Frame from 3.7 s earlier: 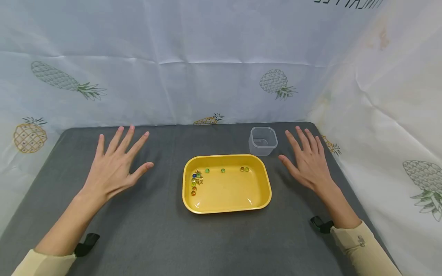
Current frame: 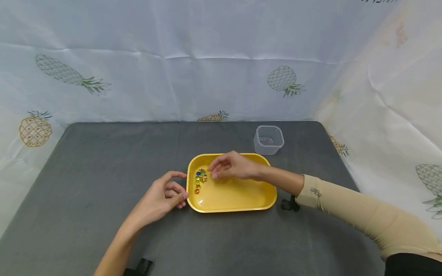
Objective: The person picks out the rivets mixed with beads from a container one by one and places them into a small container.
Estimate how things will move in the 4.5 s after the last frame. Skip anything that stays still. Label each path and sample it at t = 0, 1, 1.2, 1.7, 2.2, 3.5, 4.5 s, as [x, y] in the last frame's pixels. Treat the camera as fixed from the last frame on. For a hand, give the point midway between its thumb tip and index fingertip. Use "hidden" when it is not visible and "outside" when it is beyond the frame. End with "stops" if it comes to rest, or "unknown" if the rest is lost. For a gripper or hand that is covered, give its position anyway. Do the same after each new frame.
right hand: [211, 177] [211, 182] [211, 182] [210, 182] [205, 183] [206, 187] [206, 188]

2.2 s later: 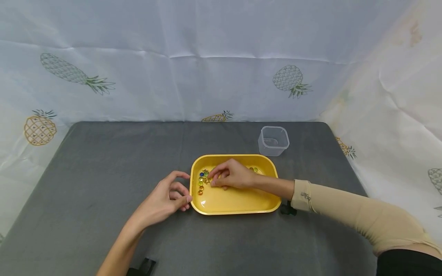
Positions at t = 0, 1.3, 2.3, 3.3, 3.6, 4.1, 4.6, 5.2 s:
small gold rivet: [209, 181] [209, 184] [210, 187] [216, 185] [219, 180] [225, 169] [236, 153] hidden
right hand: [209, 184] [210, 188] [210, 190] [216, 187] [220, 184] [226, 174] [238, 156] [256, 143]

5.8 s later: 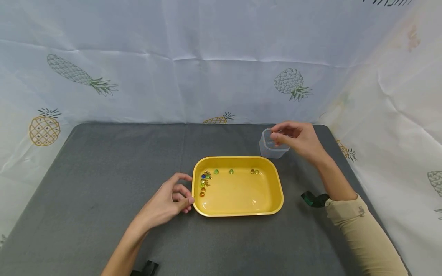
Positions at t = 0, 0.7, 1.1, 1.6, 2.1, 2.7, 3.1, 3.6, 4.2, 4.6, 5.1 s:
right hand: [274, 135] [279, 135] [278, 135] [275, 136] [274, 137] [273, 137] [273, 137] [271, 138] [263, 140] [253, 147] [242, 158]

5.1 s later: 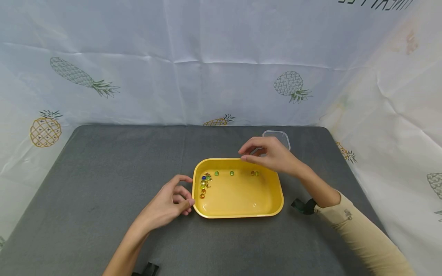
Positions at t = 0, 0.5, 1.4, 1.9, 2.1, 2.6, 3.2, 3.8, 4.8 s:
right hand: [242, 159] [227, 176] [213, 188] [212, 187] [212, 187] [211, 185] [212, 188] [213, 189] [216, 187]

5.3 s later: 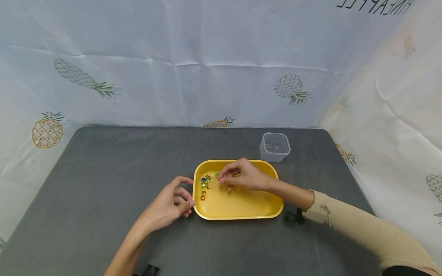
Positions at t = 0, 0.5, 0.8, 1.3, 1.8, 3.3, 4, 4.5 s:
small gold rivet: [219, 180] [225, 171] [230, 167] [240, 159] [254, 147] [271, 137] stops
right hand: [220, 185] [227, 176] [232, 170] [243, 161] [257, 149] [275, 138] stops

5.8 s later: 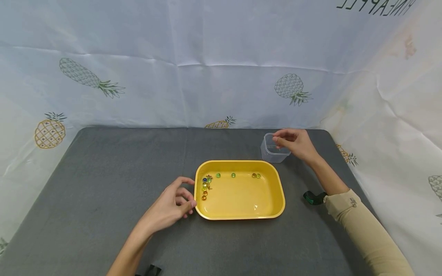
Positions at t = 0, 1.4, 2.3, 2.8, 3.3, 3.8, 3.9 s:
right hand: [276, 139] [263, 147] [243, 162] [232, 174] [222, 186] [215, 193] [215, 193]

